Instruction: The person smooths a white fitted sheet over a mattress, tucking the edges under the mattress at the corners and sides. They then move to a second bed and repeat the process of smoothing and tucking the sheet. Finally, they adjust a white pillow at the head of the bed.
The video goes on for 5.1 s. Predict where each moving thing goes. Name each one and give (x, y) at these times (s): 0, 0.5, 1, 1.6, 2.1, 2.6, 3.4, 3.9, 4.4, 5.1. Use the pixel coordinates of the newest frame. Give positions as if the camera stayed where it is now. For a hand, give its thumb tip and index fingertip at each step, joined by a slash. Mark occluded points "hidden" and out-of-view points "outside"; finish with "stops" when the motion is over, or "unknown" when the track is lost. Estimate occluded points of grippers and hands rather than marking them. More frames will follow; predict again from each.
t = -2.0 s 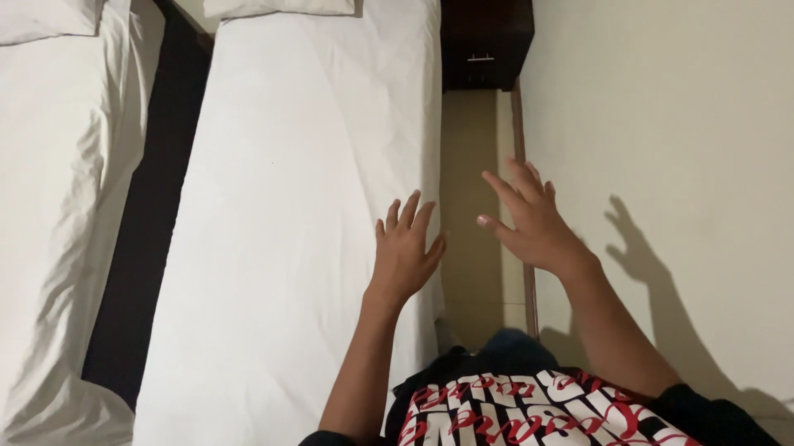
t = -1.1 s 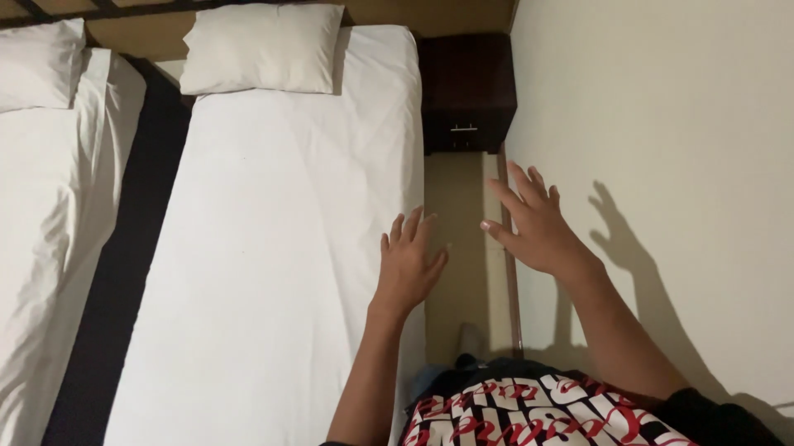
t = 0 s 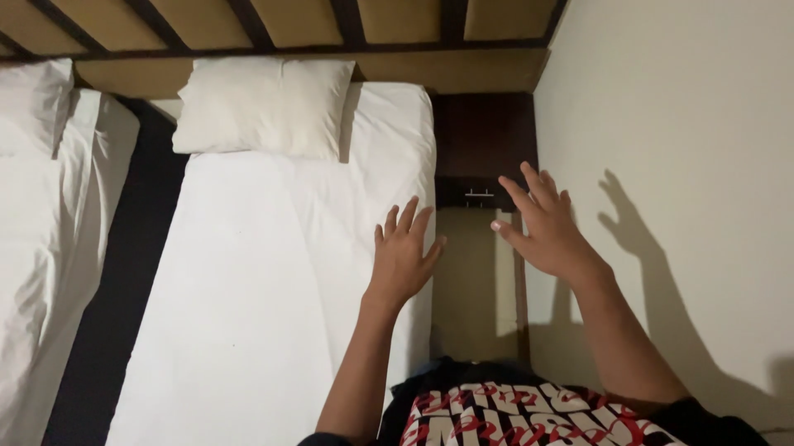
left hand: (441, 242)/(428, 208) (436, 175)/(420, 146) (447, 132)/(426, 106) (414, 100)/(392, 77) (400, 90)/(382, 67) (429, 52)/(414, 29) (456, 11)/outside (457, 33)/(458, 11) (447, 104)/(452, 86) (407, 134)/(411, 118)
right hand: (496, 224)/(505, 181) (484, 145)/(487, 105) (487, 101)/(484, 64) (450, 58)/(450, 21) (435, 56)/(437, 23) (473, 17)/outside outside (484, 53)/(504, 26) (464, 95)/(480, 77) (419, 140)/(435, 124)

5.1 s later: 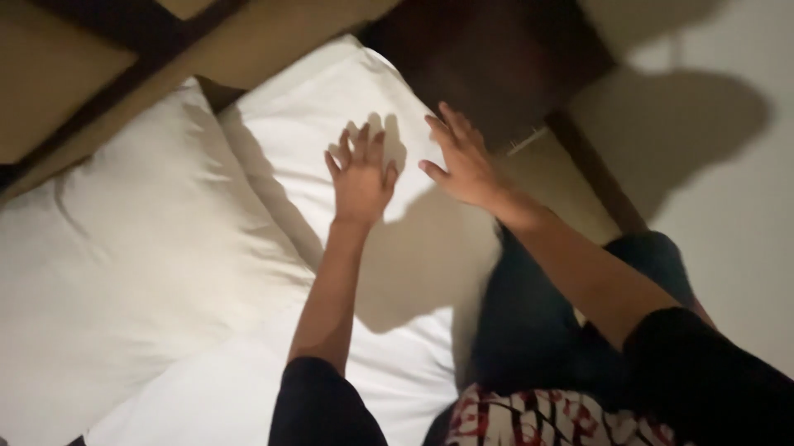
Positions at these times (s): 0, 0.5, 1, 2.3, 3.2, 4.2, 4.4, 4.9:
white bed sheet: (378, 279) (375, 249) (379, 246) (377, 229) (381, 255) (383, 264) stops
left hand: (392, 166)/(378, 132) (366, 147)/(347, 120) (362, 140)/(354, 130) (325, 79)/(320, 74) (348, 138)/(327, 106) (374, 192)/(347, 161) stops
right hand: (421, 164)/(429, 116) (401, 144)/(415, 109) (414, 128)/(420, 129) (381, 65)/(389, 63) (407, 145)/(398, 113) (394, 179)/(390, 144) stops

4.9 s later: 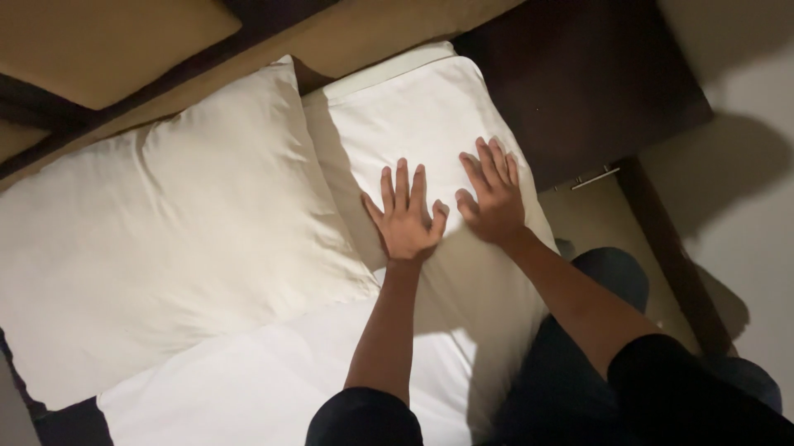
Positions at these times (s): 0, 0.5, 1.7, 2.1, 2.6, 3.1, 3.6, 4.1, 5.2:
white bed sheet: (428, 279) (428, 281) (402, 294) (409, 280) (414, 283) (417, 275) (427, 282) (422, 280) (417, 261)
left hand: (438, 203)/(420, 167) (439, 203)/(422, 168) (484, 229)/(484, 207) (489, 214)/(488, 194) (487, 207)/(488, 191) (491, 200)/(487, 199) (424, 187)/(408, 166) (388, 178)/(387, 171) (406, 136)/(380, 102)
right hand: (462, 193)/(465, 158) (464, 193)/(466, 158) (499, 191)/(512, 170) (502, 186)/(512, 172) (507, 184)/(517, 178) (513, 180)/(516, 181) (472, 152)/(490, 125) (489, 132)/(495, 135) (418, 128)/(416, 93)

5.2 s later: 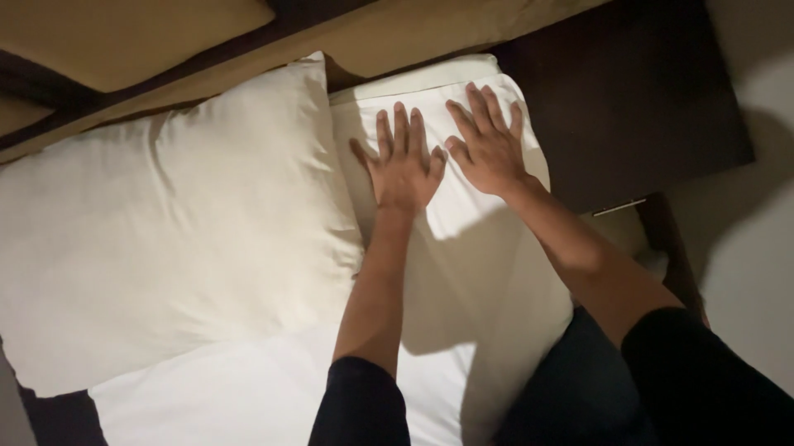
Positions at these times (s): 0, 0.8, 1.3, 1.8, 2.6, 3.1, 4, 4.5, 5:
white bed sheet: (434, 285) (432, 286) (437, 287) (440, 282) (440, 276) (443, 273) (423, 283) (411, 263) (411, 263)
left hand: (438, 152)/(413, 111) (449, 143)/(427, 103) (466, 162)/(459, 129) (469, 160)/(465, 148) (423, 115)/(420, 103) (425, 102)/(424, 91) (468, 177)/(441, 131) (614, 260)/(608, 203) outside
right hand: (450, 143)/(453, 104) (453, 138)/(453, 99) (498, 165)/(494, 138) (529, 158)/(530, 155) (489, 100)/(492, 65) (494, 87)/(498, 81) (552, 185)/(561, 144) (736, 266)/(766, 212) outside

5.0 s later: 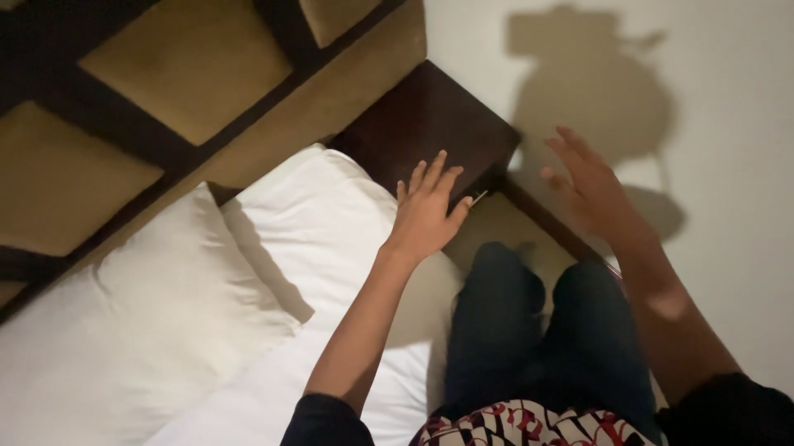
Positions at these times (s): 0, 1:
left hand: (467, 201)/(457, 167) (587, 64)/(580, 21)
right hand: (546, 173)/(548, 142) (614, 62)/(630, 2)

